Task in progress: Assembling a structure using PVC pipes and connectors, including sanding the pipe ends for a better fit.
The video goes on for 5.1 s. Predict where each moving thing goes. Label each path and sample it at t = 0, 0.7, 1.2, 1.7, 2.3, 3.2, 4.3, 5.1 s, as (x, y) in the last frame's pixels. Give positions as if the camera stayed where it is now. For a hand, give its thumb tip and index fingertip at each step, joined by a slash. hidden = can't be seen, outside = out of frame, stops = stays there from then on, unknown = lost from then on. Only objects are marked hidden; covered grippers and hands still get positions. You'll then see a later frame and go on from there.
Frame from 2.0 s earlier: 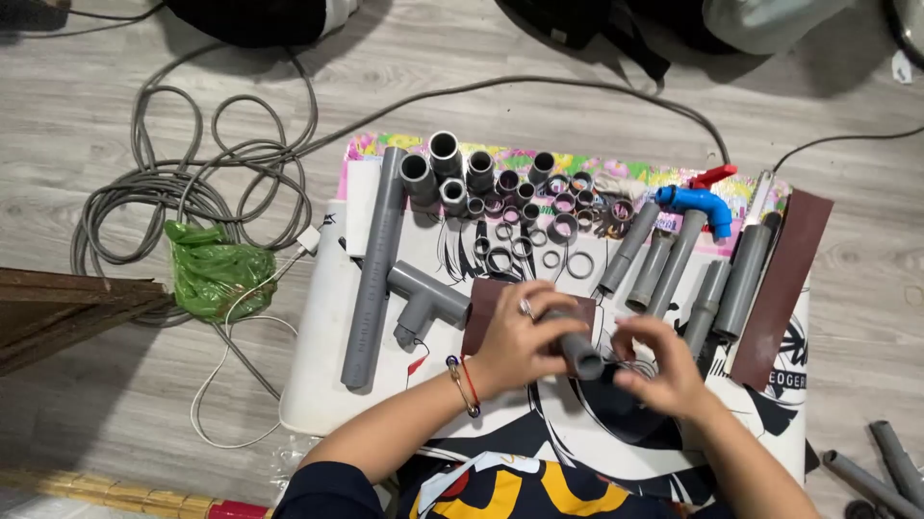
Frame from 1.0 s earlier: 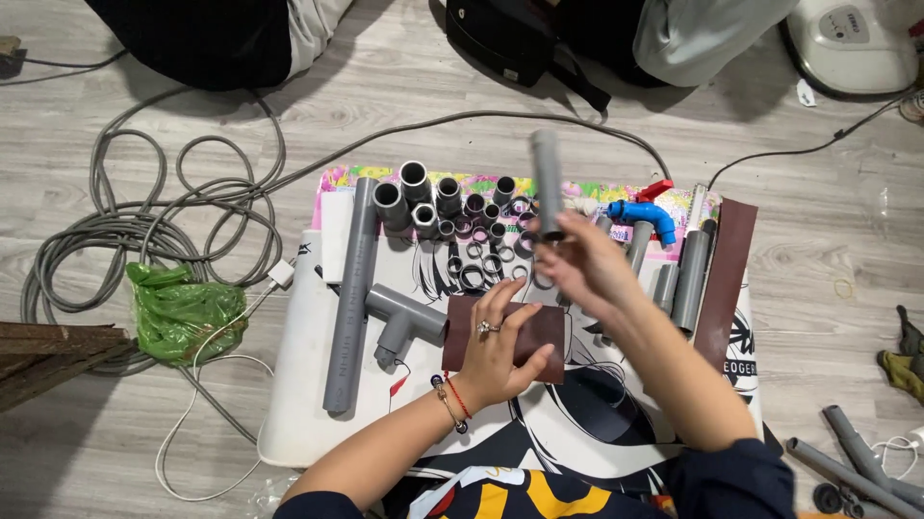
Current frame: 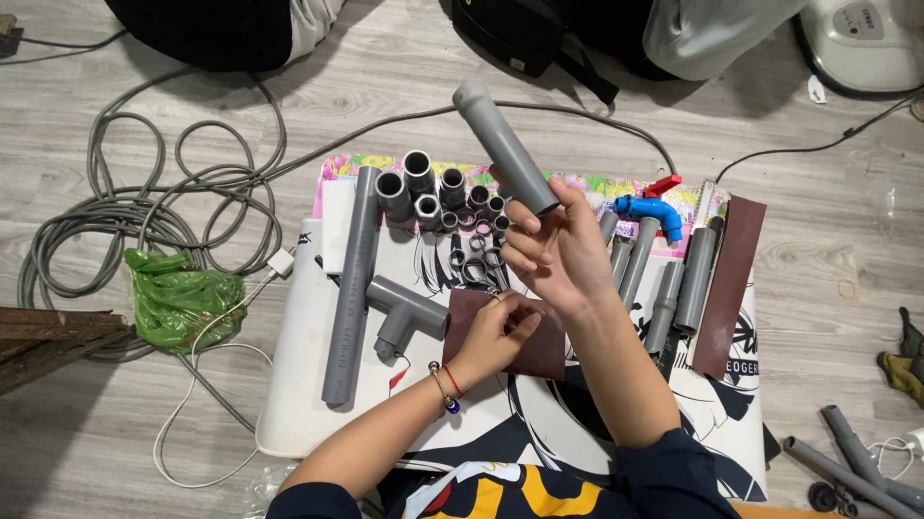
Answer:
gray PVC pipe with flared end: (505, 148) (494, 158) (508, 154) (509, 154) (502, 154) (456, 212) (462, 205) (462, 202)
right hand: (556, 170)/(536, 206) (546, 172)/(529, 207) (563, 168)/(540, 199) (566, 170)/(536, 198) (560, 172)/(533, 204) (528, 241)/(465, 223) (533, 234)/(471, 226) (532, 234)/(473, 222)

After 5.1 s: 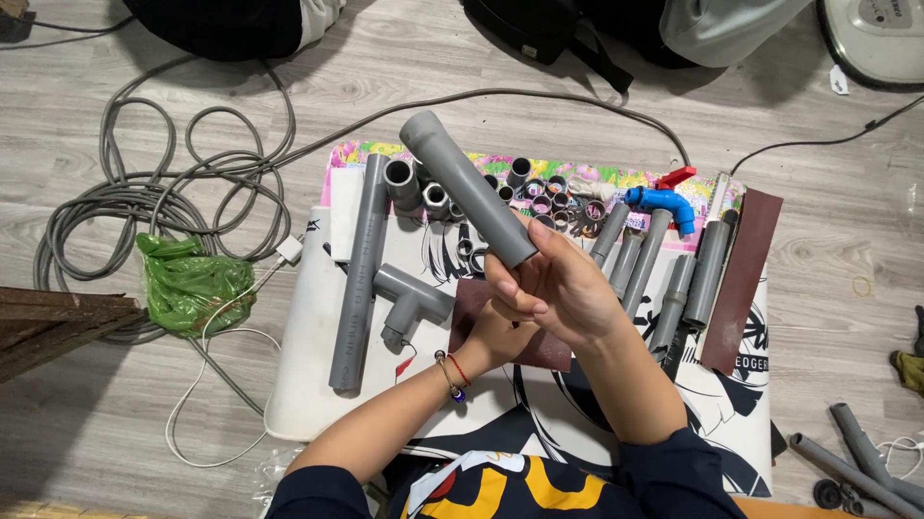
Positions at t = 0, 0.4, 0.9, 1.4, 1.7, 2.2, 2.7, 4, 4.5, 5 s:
gray PVC pipe with flared end: (468, 190) (469, 189) (471, 192) (567, 310) (581, 337) (578, 354) (578, 338) (563, 346) (557, 347) (558, 329)
left hand: (542, 317)/(542, 312) (540, 318)/(541, 313) (542, 316)/(544, 317) (547, 328)/(549, 312) (546, 318)/(549, 312) (544, 321)/(546, 317) (544, 320)/(547, 316) (543, 349)/(554, 302) (565, 363)/(561, 331) (550, 335)/(542, 303)
right hand: (540, 223)/(479, 211) (536, 224)/(477, 199) (541, 229)/(481, 198) (598, 300)/(580, 279) (579, 339)/(583, 325) (550, 355)/(561, 342) (554, 336)/(568, 329) (545, 351)/(553, 334) (535, 355)/(554, 331) (559, 344)/(564, 319)

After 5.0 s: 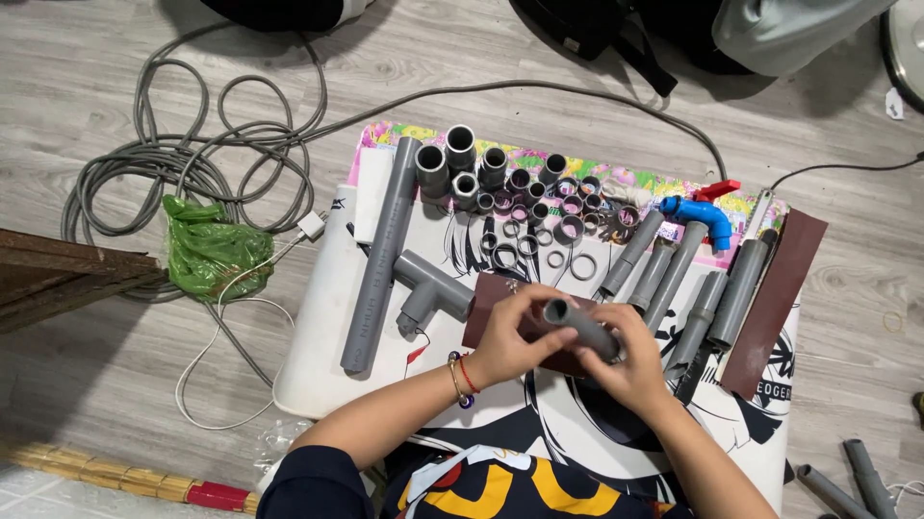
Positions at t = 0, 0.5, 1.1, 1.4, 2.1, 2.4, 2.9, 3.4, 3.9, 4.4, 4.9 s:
gray PVC pipe with flared end: (583, 330) (642, 344) (610, 353) (598, 370) (604, 354) (604, 357) (626, 379) (609, 352) (607, 350) (612, 364) (616, 349)
left hand: (577, 336)/(572, 302) (588, 354)/(580, 325) (563, 369)/(555, 320) stops
right hand: (581, 344)/(590, 319) (650, 360)/(639, 324) (575, 334)/(580, 319) (561, 352)/(571, 341) (572, 332)/(581, 319) (568, 359)/(579, 329) (600, 377)/(600, 351) (583, 340)/(595, 330) (584, 340)/(593, 329) (587, 353)/(596, 342) (591, 345)/(605, 330)

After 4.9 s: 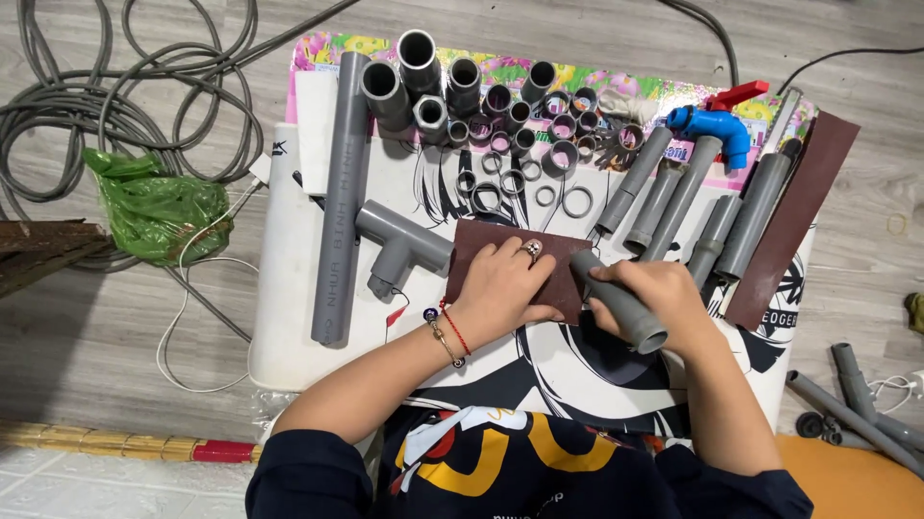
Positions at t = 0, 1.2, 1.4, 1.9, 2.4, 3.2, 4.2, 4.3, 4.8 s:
gray PVC pipe with flared end: (618, 300) (609, 305) (599, 311) (590, 317) (595, 314) (587, 331) (589, 324) (592, 323) (631, 329)
left hand: (556, 319)/(545, 267) (556, 316)/(543, 266) (553, 314)/(541, 266) (551, 314)/(539, 264) (550, 312)/(540, 263) (548, 314)/(539, 265) (548, 304)/(540, 266) (551, 302)/(543, 265) (544, 285)/(532, 258)
right hand: (589, 296)/(605, 279) (578, 296)/(588, 279) (565, 302)/(579, 284) (564, 298)/(579, 294) (567, 291)/(583, 285) (559, 307)/(563, 281) (572, 295)/(566, 266) (566, 294)/(565, 262) (577, 290)/(588, 266)

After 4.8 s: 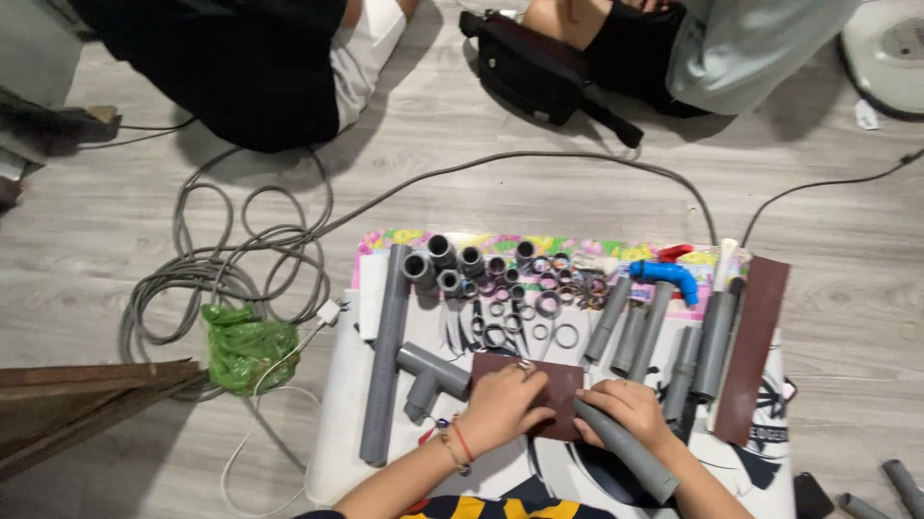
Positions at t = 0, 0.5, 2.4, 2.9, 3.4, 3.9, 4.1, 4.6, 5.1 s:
gray PVC pipe with flared end: (625, 448) (644, 458) (649, 453) (638, 434) (616, 417) (593, 404) (588, 407) (589, 405) (585, 376)
left hand: (550, 411)/(538, 388) (270, 397)/(273, 406) outside (532, 479)/(522, 474) (570, 410)/(549, 366) (567, 402)/(554, 362) (564, 397)/(555, 360) (506, 385)/(421, 304) (594, 404)/(591, 372)
right hand: (578, 415)/(582, 394) (591, 427)/(594, 405) (594, 419)/(595, 396) (591, 412)/(597, 383) (573, 406)/(587, 394) (565, 402)/(579, 388) (562, 401)/(577, 386) (563, 392)/(573, 388) (578, 396)/(593, 372)

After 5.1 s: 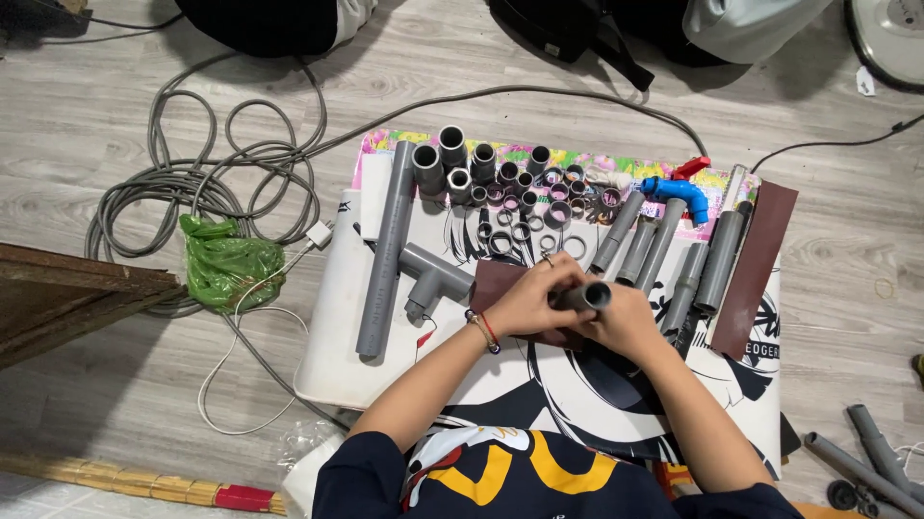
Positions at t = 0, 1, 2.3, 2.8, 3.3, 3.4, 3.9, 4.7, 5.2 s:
gray PVC pipe with flared end: (580, 297) (574, 276) (535, 277) (529, 279) (533, 268) (531, 265) (566, 293) (564, 297) hidden
left hand: (588, 320)/(589, 290) (602, 267)/(589, 277) (561, 268)/(551, 279) (552, 260)/(542, 274) (557, 255)/(546, 266) (562, 258)/(551, 266) (589, 285)/(577, 292) (594, 292)/(575, 298) (591, 295)/(568, 260)
right hand: (570, 319)/(587, 296) (571, 326)/(589, 307) (564, 338)/(565, 286) (561, 337)/(560, 283) (561, 332)/(562, 281) (561, 332)/(559, 279) (568, 325)/(580, 301) (581, 354)/(582, 270) (519, 297)/(509, 260)

